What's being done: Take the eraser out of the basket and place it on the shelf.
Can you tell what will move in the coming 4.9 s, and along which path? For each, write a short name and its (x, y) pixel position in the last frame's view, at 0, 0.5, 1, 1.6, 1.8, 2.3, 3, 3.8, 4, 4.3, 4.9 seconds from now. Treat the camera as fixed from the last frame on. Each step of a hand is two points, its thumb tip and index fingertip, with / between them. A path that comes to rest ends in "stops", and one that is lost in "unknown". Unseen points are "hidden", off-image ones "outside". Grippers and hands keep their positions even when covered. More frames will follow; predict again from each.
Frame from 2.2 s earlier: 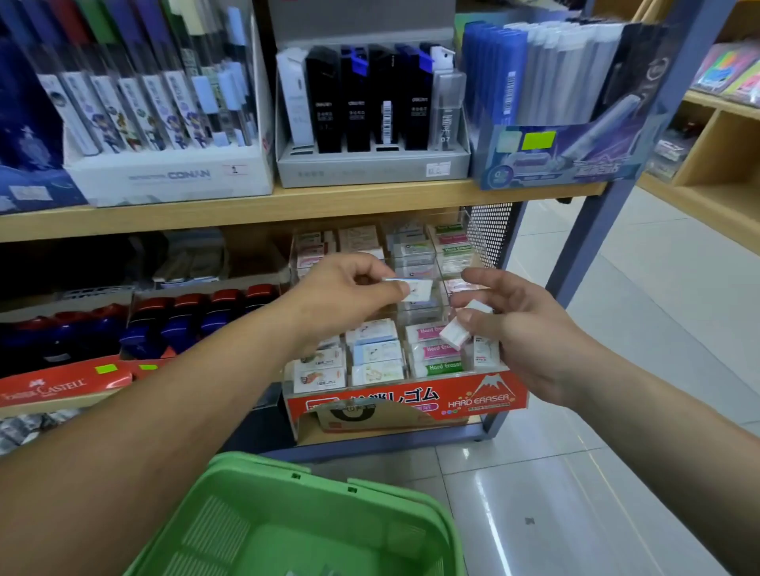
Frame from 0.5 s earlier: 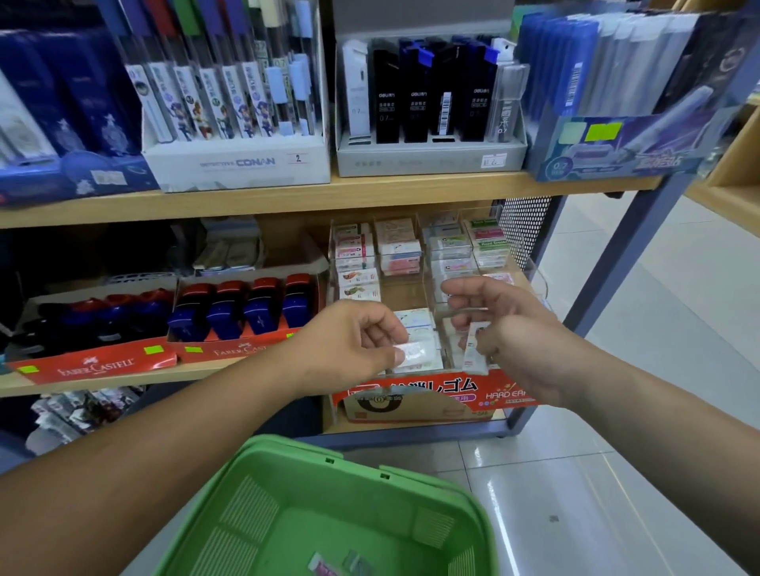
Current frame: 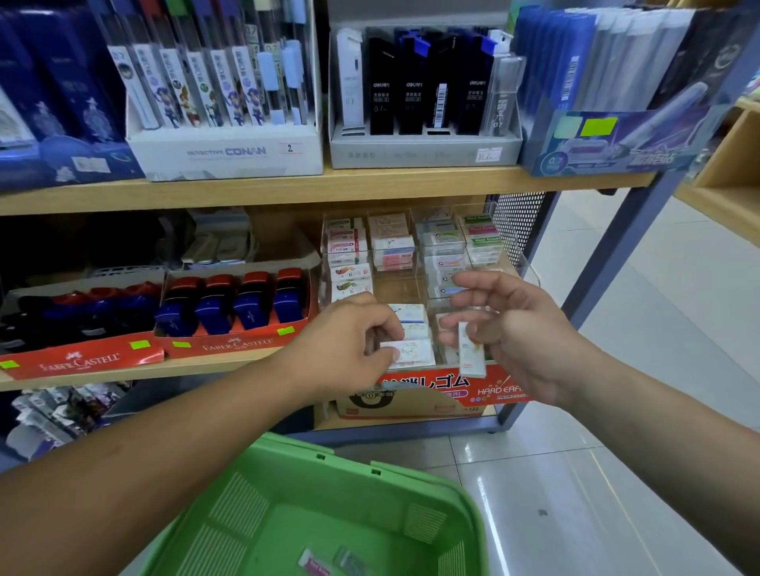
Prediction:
white eraser with pale blue print: (406, 353) (387, 342) (420, 353) (402, 356) stops
white eraser with fruit picture: (471, 349) (471, 354) (464, 338) (390, 314) (351, 294) (347, 268) (345, 292) stops
left hand: (397, 352)/(402, 338) (388, 329)/(386, 315) (409, 352)/(400, 345) (398, 328)/(393, 297) (357, 318)/(345, 289) (338, 338)/(323, 323) (332, 339)/(323, 327) (330, 352)/(347, 335) (316, 359)/(334, 343) (315, 371)/(303, 346) outside
right hand: (468, 339)/(450, 287) (467, 333)/(459, 283) (476, 309)/(465, 281) (393, 290)/(398, 255) (353, 294)/(364, 288) (342, 261)/(343, 257) (347, 285)/(347, 285) (384, 384)/(383, 313) (374, 389)/(380, 326) (377, 390)/(405, 323) outside

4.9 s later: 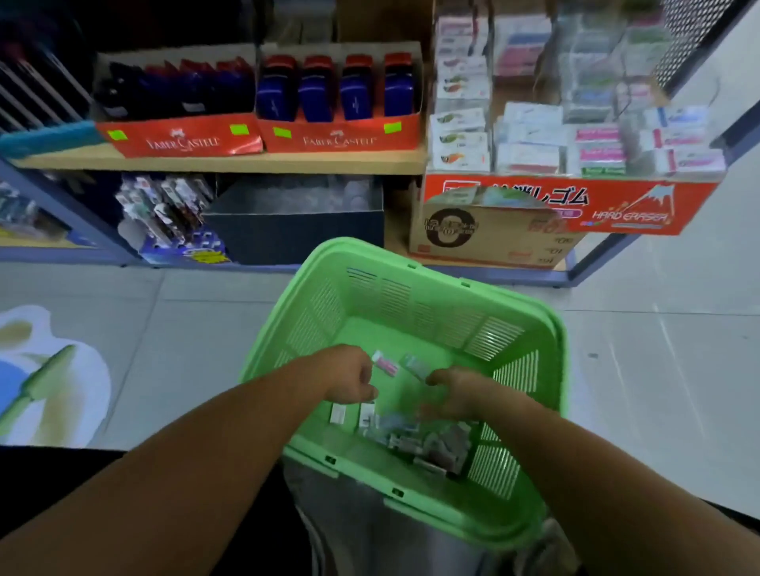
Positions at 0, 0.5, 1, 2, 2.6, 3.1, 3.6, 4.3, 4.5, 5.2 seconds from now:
handful of wrapped erasers: (425, 444) (425, 444) (418, 450) (407, 457) (404, 420) (434, 313) (581, 162) outside (752, 42) outside
translucent blue eraser: hidden hidden hidden hidden hidden hidden hidden outside (630, 15) (615, 23)
translucent green eraser: hidden hidden hidden hidden hidden (372, 333) (428, 228) (523, 93) (525, 118) hidden
left hand: (378, 392)/(363, 387) (370, 460)/(374, 396) (385, 477)/(387, 432) (405, 488)/(404, 467) (394, 426)/(388, 421) (430, 306)/(422, 284) (519, 205)/(499, 180) (594, 19)/(597, 18) (603, 41)/(608, 37) (599, 18)/(608, 7)
right hand: (411, 417)/(428, 380) (452, 454)/(445, 406) (444, 494)/(448, 461) (421, 495)/(419, 471) (415, 418)/(418, 425) (393, 278)/(415, 278) (501, 163)/(521, 156) (624, 38)/(593, 68) (586, 84)/(578, 67) (724, 6)/outside

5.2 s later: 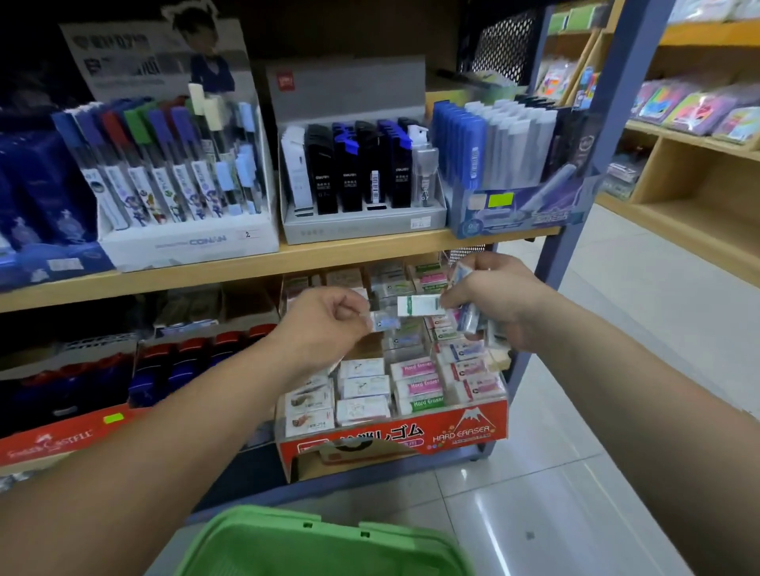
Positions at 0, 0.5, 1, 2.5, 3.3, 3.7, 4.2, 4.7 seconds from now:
handful of wrapped erasers: (475, 315) (483, 315) (450, 311) (481, 316) (442, 316) (506, 310) (504, 316) (502, 316)
translucent blue eraser: (384, 321) (404, 338) stops
translucent green eraser: hidden hidden (354, 332) (396, 300) hidden hidden hidden hidden
white eraser with green stripe: (420, 305) (438, 308) (406, 311) (438, 307) (395, 316) (448, 314) (452, 324) (446, 319)
left hand: (372, 320)/(375, 313) (387, 329)/(397, 330) (363, 278)/(373, 313) (404, 301)/(411, 299) (380, 328)/(378, 298) (439, 317)/(435, 309) (447, 326)/(449, 320) (446, 298)/(446, 294)
right hand: (441, 308)/(444, 281) (457, 312)/(465, 289) (428, 312)/(423, 291) (457, 310)/(460, 293) (410, 307)/(415, 293) (487, 281)/(484, 287) (481, 288)/(477, 295) (481, 289)/(475, 292)

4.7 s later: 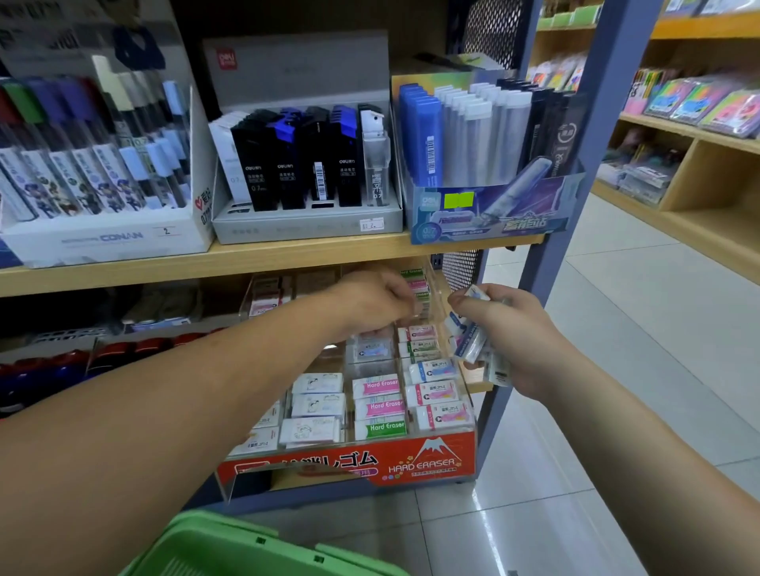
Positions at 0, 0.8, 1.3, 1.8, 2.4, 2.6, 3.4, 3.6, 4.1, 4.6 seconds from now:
handful of wrapped erasers: (476, 334) (423, 333) (386, 330) (371, 334) (373, 336) (383, 334) (379, 342) (416, 340) (494, 378) (484, 353)
white eraser with pink edge: hidden (375, 318) (329, 327) (279, 330) (315, 347) (319, 362) (310, 383) (310, 383) hidden hidden
white eraser with blue stripe: hidden (413, 297) (377, 298) (362, 309) (360, 320) (369, 317) (331, 323) (325, 321) (422, 338) hidden
blue Hard Eraser: hidden (423, 344) (391, 344) (378, 347) (383, 349) (392, 347) (379, 341) (409, 349) (485, 371) (474, 344)
left hand: (418, 310)/(420, 305) (358, 322)/(379, 299) (293, 336)/(321, 328) (256, 323)/(268, 322) (302, 330)/(307, 330) (309, 344)/(317, 348) (322, 336)/(334, 324) (314, 331)/(313, 317) (411, 329)/(418, 326) (471, 324)/(465, 333)
right hand: (453, 302)/(448, 305) (388, 320)/(386, 303) (352, 319)/(352, 305) (337, 307)/(340, 302) (337, 318)/(362, 309) (345, 315)/(369, 307) (330, 300)/(344, 315) (385, 266)/(401, 311) (475, 328)/(476, 354) (493, 275)/(476, 318)

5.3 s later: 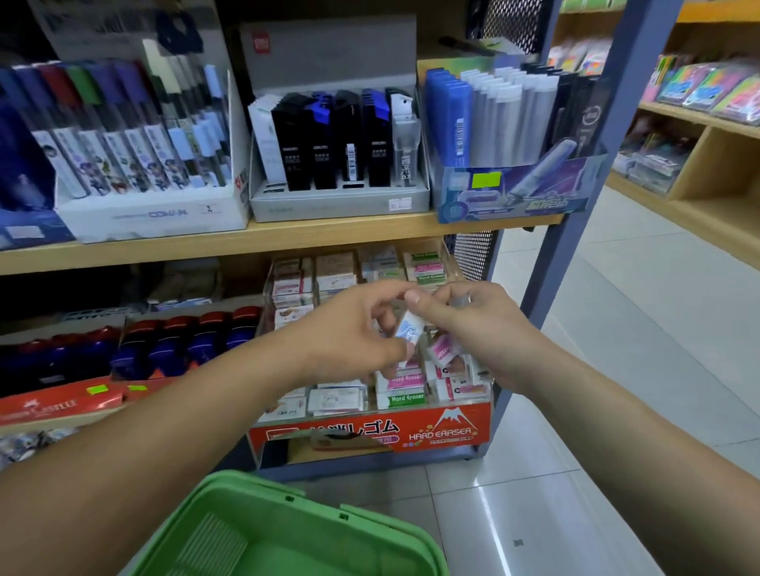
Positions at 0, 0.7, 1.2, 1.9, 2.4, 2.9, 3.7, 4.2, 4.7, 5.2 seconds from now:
handful of wrapped erasers: (448, 347) (455, 349) (442, 348) (438, 339) (408, 337) (376, 334) (468, 317) (446, 303) (435, 303) hidden
blue Hard Eraser: (410, 329) (407, 392) (402, 396) stops
pink Hard Eraser: (443, 350) (444, 358) (431, 359) (405, 322) (396, 372) stops
translucent pink eraser: hidden (460, 338) (441, 338) hidden hidden (370, 330) (330, 330) (381, 292) hidden hidden
white eraser with red fruit picture: hidden hidden hidden hidden hidden hidden hidden (461, 283) (449, 296) (404, 310)
white eraser with green stripe: hidden hidden hidden hidden hidden hidden (471, 322) (437, 307) (421, 306) (337, 339)
left hand: (413, 346)/(431, 302) (407, 381)/(388, 381) (419, 356)/(418, 337) (380, 345)/(381, 328) (333, 349)/(339, 335) (392, 361)/(369, 348) (340, 323)/(341, 301) (366, 287)/(370, 277) (389, 291)/(393, 281) (331, 348)/(346, 330)
right hand: (408, 290)/(418, 320) (437, 285)/(439, 322) (420, 276)/(422, 320) (399, 310)/(394, 299) (371, 364)/(365, 364) (358, 261)/(355, 314) (450, 291)/(428, 279) (440, 306)/(438, 268) (425, 306)/(433, 275) (395, 289)/(382, 287)

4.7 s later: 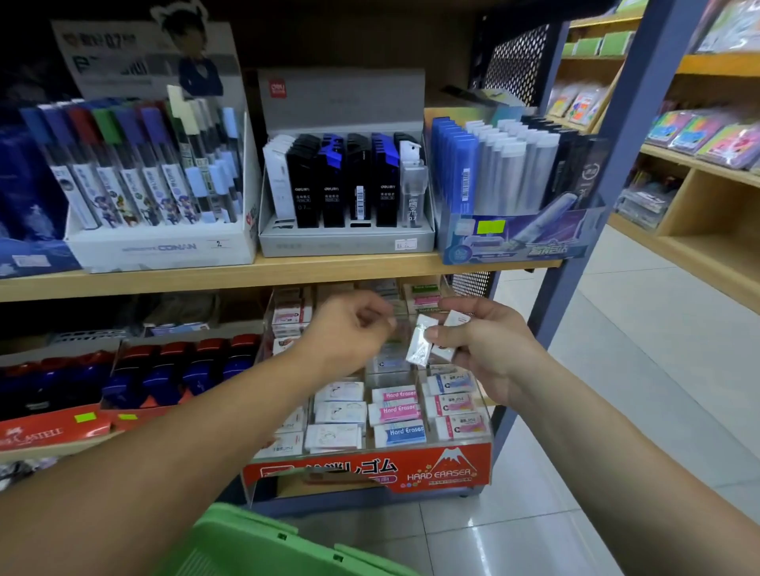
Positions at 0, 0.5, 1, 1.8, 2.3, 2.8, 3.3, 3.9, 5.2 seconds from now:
white eraser with red fruit picture: (451, 334) (407, 349) (367, 348) (275, 351) (275, 354) (284, 354) (293, 354) (283, 341) (283, 368)
white eraser with green stripe: (422, 341) (338, 376) (310, 363) (230, 347) (247, 349) (330, 336) (430, 349) (434, 356) (409, 378)
left hand: (391, 325)/(395, 315) (332, 383)/(348, 366) (310, 374)/(310, 347) (232, 356)/(228, 343) (237, 361)/(242, 344) (313, 347)/(320, 334) (291, 353)/(304, 332) (280, 334)/(280, 315) outside
right hand: (426, 341)/(435, 310) (397, 325)/(384, 321) (370, 355)/(361, 330) (288, 349)/(287, 338) (338, 330)/(313, 317) (344, 332)/(341, 318) (427, 339)/(426, 320) (430, 355)/(423, 353) outside

